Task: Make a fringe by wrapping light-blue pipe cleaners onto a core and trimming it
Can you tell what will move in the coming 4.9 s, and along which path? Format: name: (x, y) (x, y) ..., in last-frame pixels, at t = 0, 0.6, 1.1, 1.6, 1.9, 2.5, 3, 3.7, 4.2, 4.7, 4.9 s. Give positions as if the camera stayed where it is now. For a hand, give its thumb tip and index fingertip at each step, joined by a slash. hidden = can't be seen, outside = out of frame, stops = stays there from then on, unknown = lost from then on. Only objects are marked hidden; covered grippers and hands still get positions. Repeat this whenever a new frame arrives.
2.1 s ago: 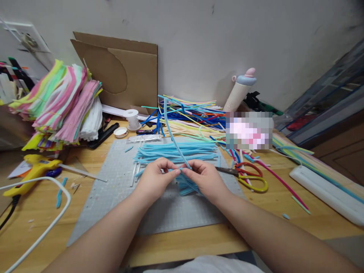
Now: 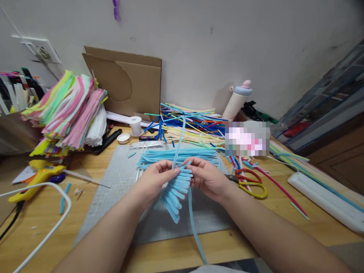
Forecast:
light-blue pipe cleaner fringe: (177, 190) (190, 203) (224, 213) (174, 179) (171, 185) (167, 187) (165, 188) (166, 189) (163, 195) (174, 166) (174, 167)
left hand: (183, 169)/(178, 172) (189, 179)/(180, 173) (220, 167)/(198, 158) (180, 166)/(173, 163) (179, 170)/(172, 169) (176, 176)/(173, 177) (174, 178)/(173, 176) (175, 175)/(172, 175) (176, 182)/(174, 177) (168, 156)/(171, 155) (177, 169)/(182, 166)
right hand: (188, 166)/(184, 165) (205, 178)/(199, 173) (220, 161)/(240, 147) (186, 168)/(183, 164) (182, 175)/(176, 170) (178, 176)/(179, 178) (180, 183)/(181, 182) (178, 179)/(176, 183) (173, 190)/(171, 193) (184, 170)/(179, 169) (182, 171)/(177, 170)

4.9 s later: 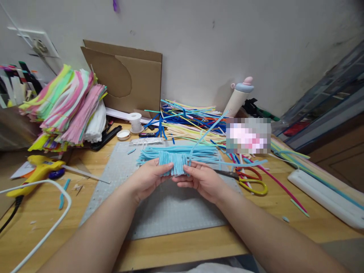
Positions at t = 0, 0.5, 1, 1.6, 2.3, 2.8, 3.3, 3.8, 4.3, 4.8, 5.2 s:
light-blue pipe cleaner fringe: (174, 162) (176, 164) (174, 166) (171, 179) (174, 181) (176, 173) (172, 172) (175, 161) (172, 159) (175, 155) (175, 160)
left hand: (177, 164)/(183, 162) (175, 163)/(185, 163) (175, 164)/(182, 164) (173, 169)/(171, 170) (179, 169)/(176, 175) (177, 163)/(174, 169) (173, 164)/(174, 165) (165, 151)/(146, 136) (185, 170)/(181, 173) (179, 166)/(174, 168) (183, 165)/(180, 163)
right hand: (183, 167)/(177, 165) (179, 171)/(175, 169) (182, 164)/(175, 168) (179, 172)/(174, 178) (182, 169)/(184, 171) (188, 160)/(188, 161) (187, 173)/(198, 190) (188, 159)/(187, 163) (184, 166)/(184, 166) (186, 166)/(184, 165) (185, 164)/(185, 168)

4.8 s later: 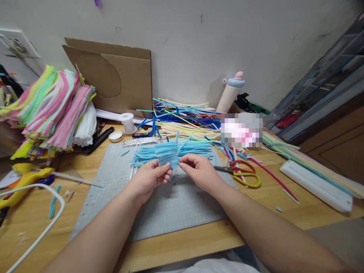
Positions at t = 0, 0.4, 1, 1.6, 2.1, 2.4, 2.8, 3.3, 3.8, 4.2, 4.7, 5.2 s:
light-blue pipe cleaner fringe: (168, 155) (169, 160) (169, 169) (167, 166) (167, 167) (169, 172) (171, 173) (167, 166) (168, 166) (166, 165) (167, 166) (160, 160)
left hand: (173, 166)/(168, 168) (176, 165)/(174, 162) (175, 167)/(174, 176) (178, 174)/(177, 173) (178, 173)/(178, 173) (183, 182)/(179, 184) (179, 171)/(180, 179) (179, 175)/(178, 177) (178, 176)/(181, 176) (176, 173)/(179, 177) (178, 176)/(179, 174) (173, 165)/(172, 167)
right hand: (179, 165)/(178, 164) (178, 163)/(179, 167) (174, 167)/(177, 170) (177, 167)/(178, 170) (178, 166)/(176, 165) (175, 171)/(177, 175) (177, 169)/(180, 174) (181, 159)/(181, 164) (175, 170)/(177, 173) (177, 167)/(178, 173) (178, 163)/(180, 171) (178, 163)/(183, 168)

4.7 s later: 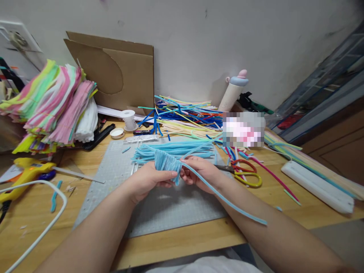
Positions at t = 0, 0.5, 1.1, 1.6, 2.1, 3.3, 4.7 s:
light-blue pipe cleaner fringe: (168, 163) (162, 157) (161, 157) (156, 155) (157, 155) (160, 160) (155, 158)
left hand: (180, 173)/(180, 171) (175, 163)/(173, 164) (173, 162)/(173, 163) (172, 157)/(173, 159) (172, 159)/(172, 162) (178, 164)/(177, 165) (172, 158)/(171, 166)
right hand: (179, 161)/(181, 168) (179, 161)/(185, 166) (174, 173)/(174, 162) (180, 167)/(177, 165) (175, 168)/(173, 170) (174, 169)/(177, 174) (174, 167)/(177, 168)

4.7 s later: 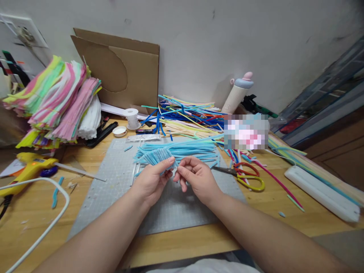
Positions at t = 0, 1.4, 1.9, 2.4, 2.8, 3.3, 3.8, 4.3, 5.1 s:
light-blue pipe cleaner fringe: (159, 158) (159, 156) (163, 159) (162, 158) (163, 158) (171, 164) stops
left hand: (176, 158)/(174, 167) (178, 160)/(176, 161) (180, 163)/(180, 163) (179, 162)/(177, 166) (181, 163)/(180, 164) (186, 171)/(190, 170) (187, 171)/(188, 171) (187, 172)/(186, 174) (180, 175)/(173, 180)
right hand: (178, 167)/(180, 169) (180, 174)/(183, 181) (178, 173)/(179, 183) (178, 172)/(180, 183) (183, 164)/(182, 173) (186, 159)/(186, 161) (187, 160)/(187, 159) (186, 161)/(187, 161) (181, 166)/(182, 162)

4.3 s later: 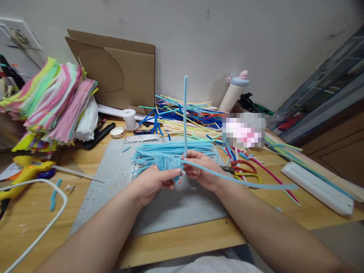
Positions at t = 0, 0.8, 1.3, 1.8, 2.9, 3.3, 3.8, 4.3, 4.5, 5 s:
light-blue pipe cleaner fringe: (168, 162) (167, 165) (166, 163) (169, 169) (167, 188) (167, 189) (167, 187) (170, 181) stops
left hand: (184, 170)/(184, 172) (177, 174)/(171, 179) (176, 172)/(171, 179) (160, 152)/(157, 143) (172, 175)/(172, 179) (172, 175)/(172, 180) (172, 174)/(172, 177) (173, 170)/(174, 173) (174, 169)/(174, 172) (173, 167)/(173, 170)
right hand: (183, 160)/(184, 160) (178, 165)/(180, 161) (177, 168)/(178, 166) (178, 169)/(181, 169) (176, 179)/(176, 174) (175, 179)/(174, 176) (174, 173)/(174, 174) (174, 174)/(176, 173) (174, 175)/(175, 173) (175, 171)/(175, 171)

